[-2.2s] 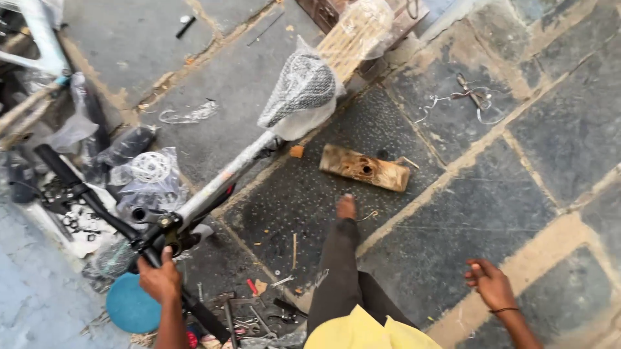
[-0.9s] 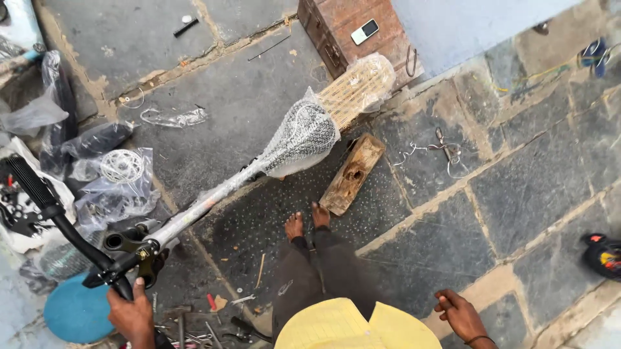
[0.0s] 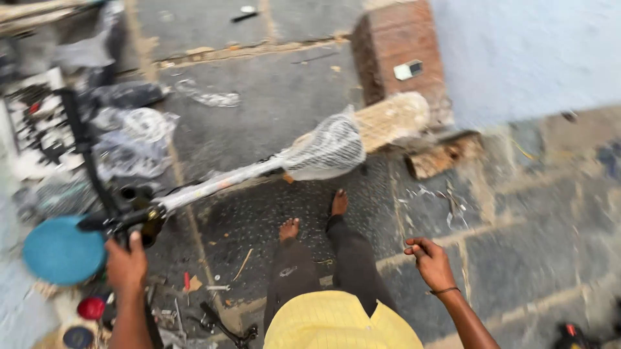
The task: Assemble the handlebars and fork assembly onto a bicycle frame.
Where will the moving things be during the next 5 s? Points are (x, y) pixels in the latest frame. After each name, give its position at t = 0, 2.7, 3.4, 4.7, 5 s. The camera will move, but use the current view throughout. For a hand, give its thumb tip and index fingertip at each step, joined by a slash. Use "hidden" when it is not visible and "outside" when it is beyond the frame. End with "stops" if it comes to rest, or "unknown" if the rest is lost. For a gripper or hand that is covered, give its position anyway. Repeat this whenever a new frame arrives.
bicycle frame with handlebars and fork: (167, 204) (329, 201) (306, 207) (322, 221) (322, 207)
left hand: (137, 234)/(113, 240) (226, 189)/(224, 176) (223, 195)/(210, 183) (219, 172)/(232, 158) (231, 165)/(239, 154)

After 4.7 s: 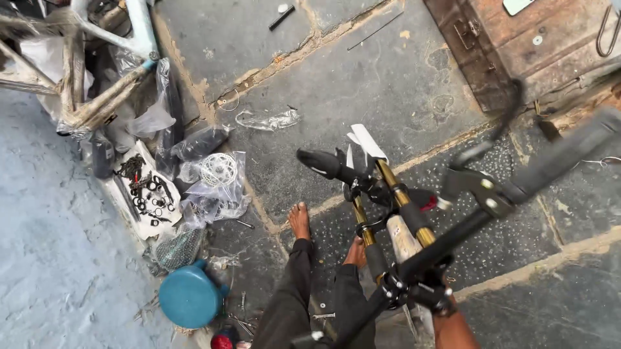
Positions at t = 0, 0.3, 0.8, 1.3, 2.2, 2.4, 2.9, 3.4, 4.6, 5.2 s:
bicycle frame with handlebars and fork: (408, 254) (398, 260) (388, 253) (380, 266) (400, 276) (401, 281) (419, 288) stops
metal hex key: hidden hidden hidden (410, 333) (399, 290) (392, 293) (396, 295) (424, 276) (416, 295) (413, 300)
left hand: (250, 293)/(260, 267) (257, 286)/(264, 267) (258, 299)/(250, 281) (255, 290)/(246, 272) (265, 311)/(244, 287) (287, 310)/(270, 290) (405, 262)/(388, 251) (407, 261)/(382, 255) stops
right hand: (382, 229)/(380, 227) (388, 230)/(386, 229) (394, 231)/(391, 231) (401, 330)/(407, 329) (411, 292)/(406, 284) (408, 295)/(402, 285) (406, 298)/(401, 292) (421, 290)/(415, 281) (432, 288)/(428, 272) (436, 289)/(431, 276)

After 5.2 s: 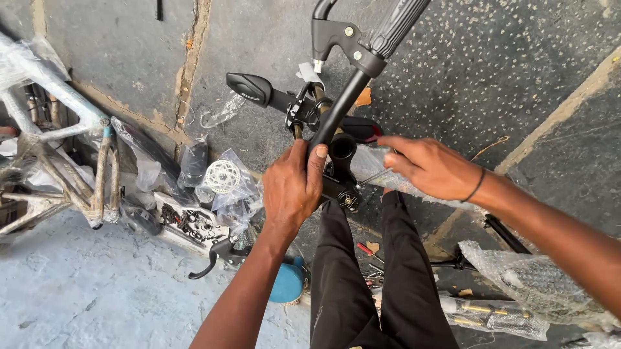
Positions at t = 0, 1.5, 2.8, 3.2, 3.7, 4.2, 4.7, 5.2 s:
bicycle frame with handlebars and fork: (354, 163) (358, 148) (356, 146) (353, 146) (354, 147) (354, 146) stops
metal hex key: (375, 176) (364, 181) (363, 179) (363, 186) (362, 181) (368, 174) (364, 177) (372, 159)
left hand: (321, 146)/(307, 160) (327, 145)/(311, 147) stops
right hand: (387, 152)/(382, 143) (385, 175)/(366, 174) (380, 178)/(366, 171) (383, 172)/(365, 170) (381, 177)/(365, 173) (385, 171)/(372, 167) (381, 173)/(365, 164) (384, 167)/(379, 169)

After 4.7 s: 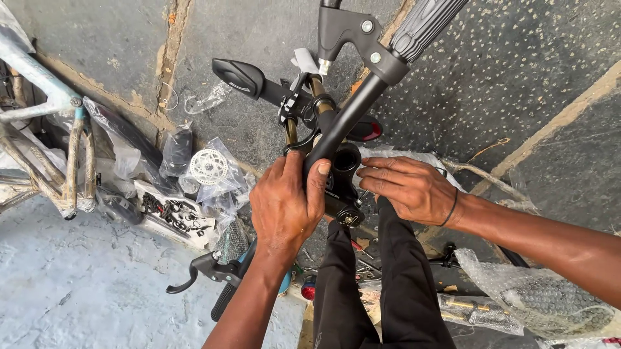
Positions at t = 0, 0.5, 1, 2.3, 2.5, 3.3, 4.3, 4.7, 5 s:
metal hex key: (364, 194) (373, 174) (362, 191) (370, 193) (367, 192) (362, 198) (349, 171) (362, 181) (370, 187)
right hand: (382, 190)/(365, 181) (386, 184)/(380, 185) (388, 187)/(367, 179) (390, 194)/(374, 185) (384, 195)/(369, 186) (384, 192)/(366, 183) (356, 182)/(360, 171) (407, 191)/(396, 175) (404, 193)/(373, 180)

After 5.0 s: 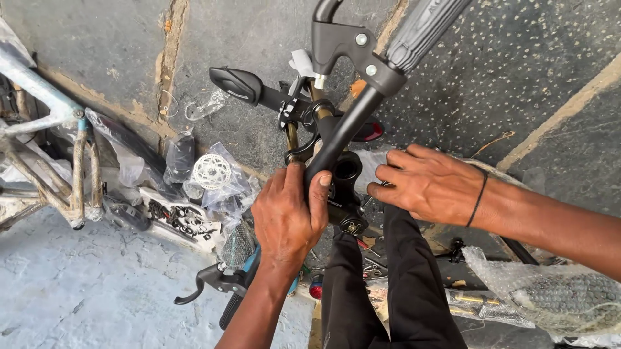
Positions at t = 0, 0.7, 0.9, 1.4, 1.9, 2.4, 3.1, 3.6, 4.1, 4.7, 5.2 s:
metal hex key: (371, 197) (366, 206) (365, 209) (380, 198) (375, 196) (371, 194) (370, 194) (371, 197) (371, 194) (381, 185) (373, 185)
right hand: (405, 201)/(373, 189) (396, 208)/(381, 192) (393, 200)/(379, 194) (386, 183)/(376, 173) (383, 194)/(384, 178) (398, 177)/(384, 174) (385, 185)/(384, 168) (376, 184)/(388, 191) (385, 190)/(390, 190) (389, 158)/(390, 170) (384, 159)/(371, 158)

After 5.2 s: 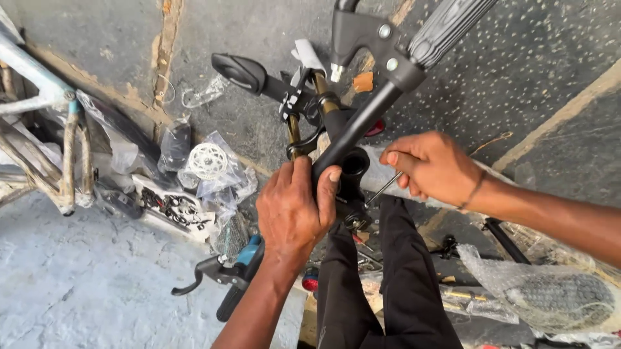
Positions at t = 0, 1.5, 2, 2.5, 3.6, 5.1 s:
bicycle frame with handlebars and fork: (367, 168) (382, 200) (384, 232) (381, 232) (382, 217) (392, 221)
metal hex key: (385, 187) (390, 214) (355, 245) (348, 239) (355, 252) (356, 243)
left hand: (337, 169)/(311, 174) (362, 239)/(371, 194) (366, 250)/(387, 237) (363, 245)/(385, 236) (353, 231)/(375, 232) (368, 234)/(388, 233)
right hand: (397, 162)/(384, 160) (397, 231)/(389, 225) (354, 265)/(345, 255) (347, 255)/(334, 254) (351, 268)/(353, 256) (357, 263)/(344, 247)

